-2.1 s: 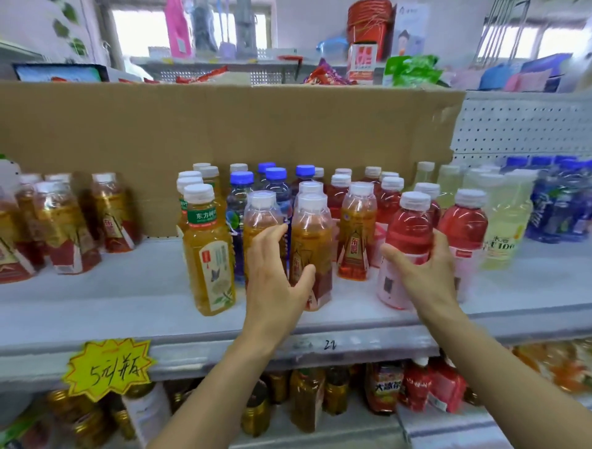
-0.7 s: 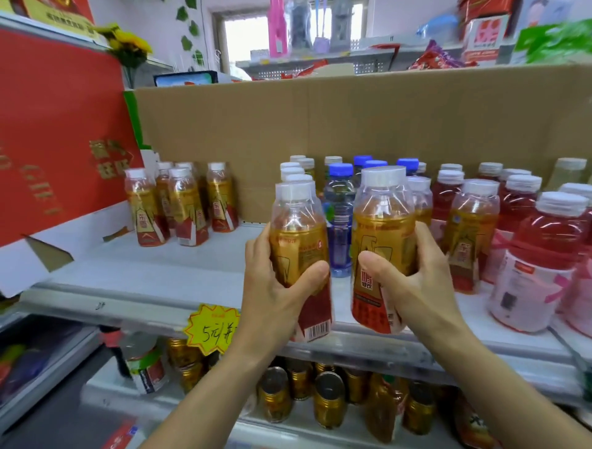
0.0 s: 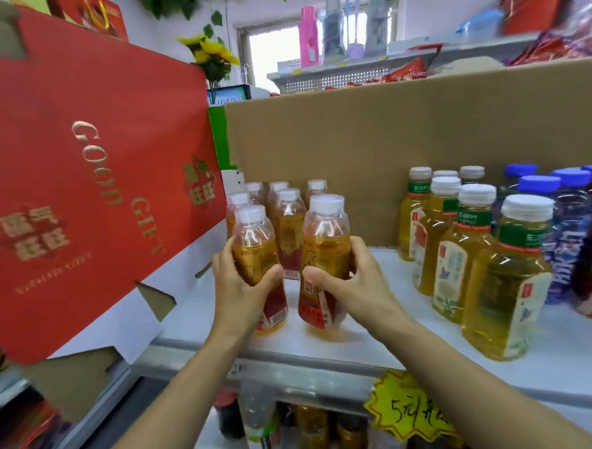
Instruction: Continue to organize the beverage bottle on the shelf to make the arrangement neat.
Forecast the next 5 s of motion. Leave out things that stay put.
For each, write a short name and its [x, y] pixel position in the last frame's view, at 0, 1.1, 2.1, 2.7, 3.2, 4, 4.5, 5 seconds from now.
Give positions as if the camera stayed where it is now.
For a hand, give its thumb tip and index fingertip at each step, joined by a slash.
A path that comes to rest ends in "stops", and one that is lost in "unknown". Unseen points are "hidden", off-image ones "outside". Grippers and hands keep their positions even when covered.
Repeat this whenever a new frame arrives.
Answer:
gold and red energy drink bottle: [259, 270] [237, 242] stops
gold and red energy drink bottle: [325, 264] [290, 238] stops
gold and red energy drink bottle: outside outside outside outside outside [284, 282] [259, 276] [258, 277]
gold and red energy drink bottle: outside outside outside outside outside [375, 275] [311, 273] [313, 272]
left hand: [280, 264]/[240, 230] [464, 281]/[455, 250] outside outside outside [309, 253]/[270, 216] [279, 248]/[238, 224] [445, 298]/[407, 235]
right hand: [304, 271]/[325, 246] [494, 291]/[491, 274] outside outside outside [354, 247]/[372, 215] [283, 250]/[311, 216] [511, 252]/[514, 230]

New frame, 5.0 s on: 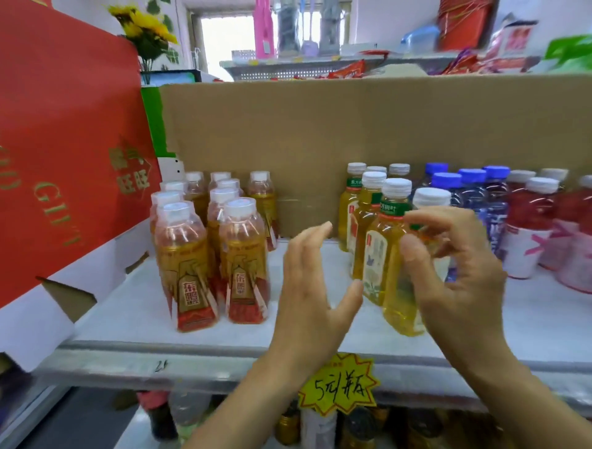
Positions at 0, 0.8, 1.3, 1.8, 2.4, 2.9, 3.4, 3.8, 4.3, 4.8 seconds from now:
yellow tea bottle with green neck label: [418, 264] [333, 254] [304, 238] [325, 223] [345, 218] stops
yellow tea bottle with green neck label: [367, 227] [367, 227] [358, 222] [360, 223] [363, 224] [363, 224] [363, 224] [363, 224] [345, 221] [358, 200]
yellow tea bottle with green neck label: hidden [403, 211] [403, 211] [403, 211] [403, 211] [403, 211] [403, 211] [403, 211] [401, 209] [409, 183]
blue drink bottle with lime label: [443, 229] [443, 229] [443, 229] [443, 229] [443, 229] [479, 242] [532, 248] stops
left hand: [360, 281]/[329, 223] [361, 293]/[322, 242] [329, 262]/[286, 225] [344, 241]/[308, 216] [373, 217]/[323, 178] [408, 223]/[389, 179] [388, 189]/[350, 141] [375, 227]/[311, 180] [355, 227]/[301, 184] [392, 168]/[375, 164]
right hand: [408, 236]/[410, 216] [381, 239]/[386, 214] [358, 180]/[348, 148] [356, 180]/[348, 165] [402, 168]/[397, 173] [473, 204]/[468, 205] [473, 185]/[466, 179] [381, 160]/[388, 163] [393, 171]/[385, 163] [412, 136]/[404, 129]

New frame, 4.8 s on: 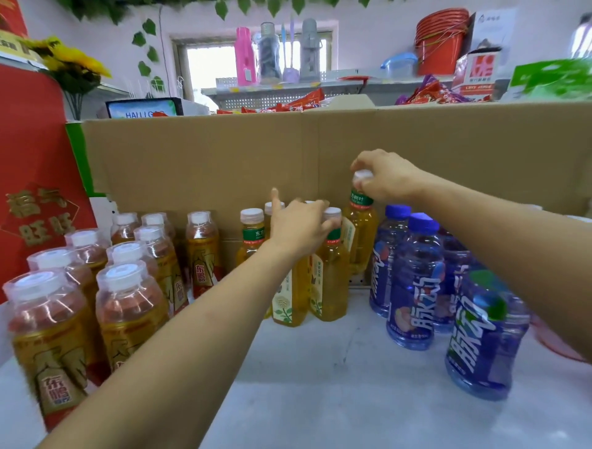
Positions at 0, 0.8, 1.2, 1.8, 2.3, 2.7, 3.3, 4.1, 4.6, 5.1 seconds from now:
yellow tea bottle with green neck label: [329, 267] [291, 284] [268, 293] stops
yellow tea bottle with green neck label: [359, 227] [359, 265] [314, 294] [314, 290] stops
blue drink bottle with lime label: [487, 324] [487, 324] [487, 324] [487, 324] [481, 303] [459, 295] [433, 277] [446, 278] stops
blue drink bottle with peach label: [415, 282] [415, 282] [415, 282] [415, 282] [416, 282] [405, 279] [389, 272] [413, 273] stops
left hand: [338, 210]/[324, 204] [290, 207]/[289, 200] [268, 242]/[263, 212] [405, 300]/[379, 232] [421, 278]/[386, 231] [415, 231]/[409, 208] [419, 260]/[371, 213] [531, 261]/[489, 223] [476, 197]/[481, 190] [459, 218]/[457, 213]
right hand: [357, 176]/[351, 166] [341, 182]/[334, 176] [300, 247]/[294, 216] [492, 291]/[547, 238] [463, 330]/[485, 273] [444, 332]/[450, 264] [435, 316]/[436, 262] outside [579, 183]/[552, 181] [530, 212]/[518, 216]

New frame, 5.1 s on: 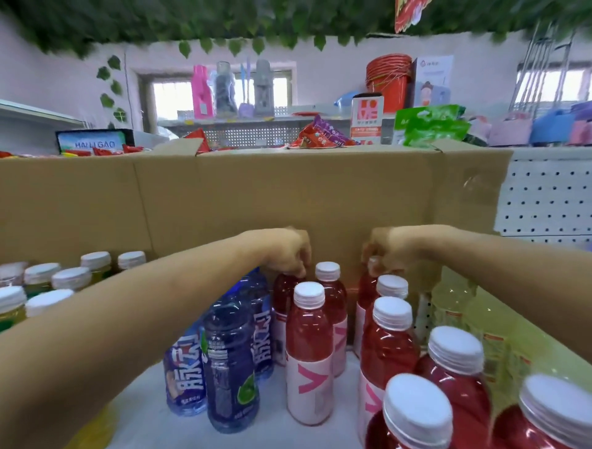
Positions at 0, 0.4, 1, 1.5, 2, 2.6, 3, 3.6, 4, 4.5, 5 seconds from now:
red drink bottle with pink label: [412, 426] [412, 426] [412, 426] outside [358, 396] [369, 410] stops
red drink bottle with pink label: [550, 421] [550, 421] [550, 421] [550, 421] [480, 448] outside outside stops
red drink bottle with pink label: [286, 315] [318, 294] [319, 330] stops
red drink bottle with pink label: [369, 305] [387, 291] [402, 300] [424, 313] [424, 313] [424, 313] hidden hidden hidden hidden hidden
red drink bottle with pink label: [310, 355] [310, 355] [341, 351] [396, 422] [396, 422] [396, 422] hidden hidden hidden hidden hidden
red drink bottle with pink label: [388, 305] [388, 305] [394, 305] [433, 339] [433, 339] [433, 339] hidden hidden hidden hidden hidden
left hand: [301, 272]/[307, 265] [329, 261]/[332, 258] [359, 304]/[357, 283] outside/[403, 373] [423, 422]/[349, 335] [425, 445]/[356, 347] outside outside outside outside outside
right hand: [377, 267]/[370, 270] [380, 261]/[367, 257] [386, 286]/[378, 282] [579, 443]/[495, 333] outside/[519, 415] outside/[475, 379] outside outside outside outside outside

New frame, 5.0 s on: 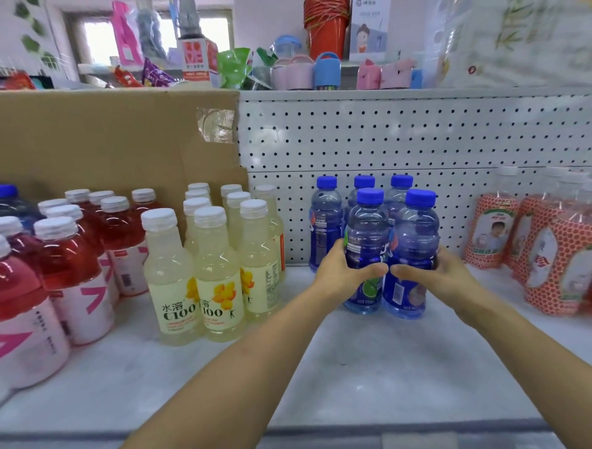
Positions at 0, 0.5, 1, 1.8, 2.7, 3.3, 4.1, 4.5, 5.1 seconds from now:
blue drink bottle with lime label: [366, 251] [335, 281] [4, 398] outside outside stops
blue drink bottle with peach label: [413, 255] [395, 285] [2, 433] outside outside stops
blue drink bottle with peach label: [325, 224] [325, 224] [325, 224] [325, 224] [325, 224] [325, 224] [327, 224] [327, 229] [343, 273]
blue drink bottle with peach label: [398, 199] [398, 199] [398, 199] [398, 199] [398, 199] [398, 199] [398, 199] [398, 225] [411, 275]
left hand: [387, 266]/[360, 243] [358, 278]/[339, 262] outside/[50, 343] outside outside outside [349, 231]/[316, 218] [351, 230]/[321, 223] [371, 267]/[350, 245]
right hand: [391, 268]/[401, 247] [377, 293]/[380, 272] outside/[18, 388] outside outside [31, 389]/[23, 368] [393, 247]/[423, 220] [380, 231]/[396, 222] [394, 270]/[396, 251]

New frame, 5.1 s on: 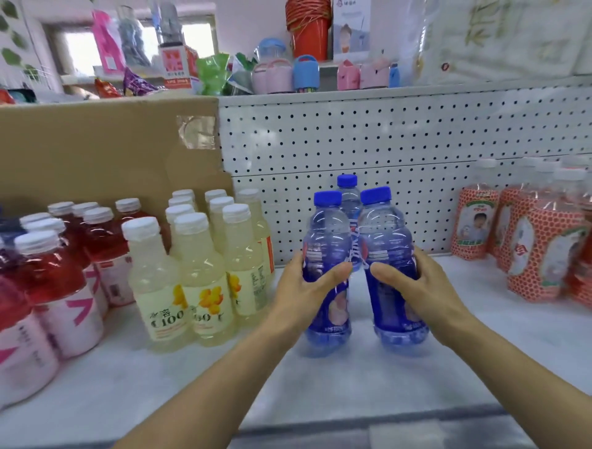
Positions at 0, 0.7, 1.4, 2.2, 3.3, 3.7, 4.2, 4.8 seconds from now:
blue drink bottle with peach label: [327, 270] outside outside outside stops
blue drink bottle with peach label: [391, 268] outside outside outside stops
blue drink bottle with peach label: [350, 218] hidden hidden hidden [348, 222] [335, 249] outside outside
left hand: [353, 263]/[334, 243] outside outside outside [223, 275]/[197, 212] [211, 272]/[177, 212] outside outside
right hand: [375, 265]/[378, 245] outside outside outside [328, 224]/[355, 214] [315, 256]/[332, 240] outside outside

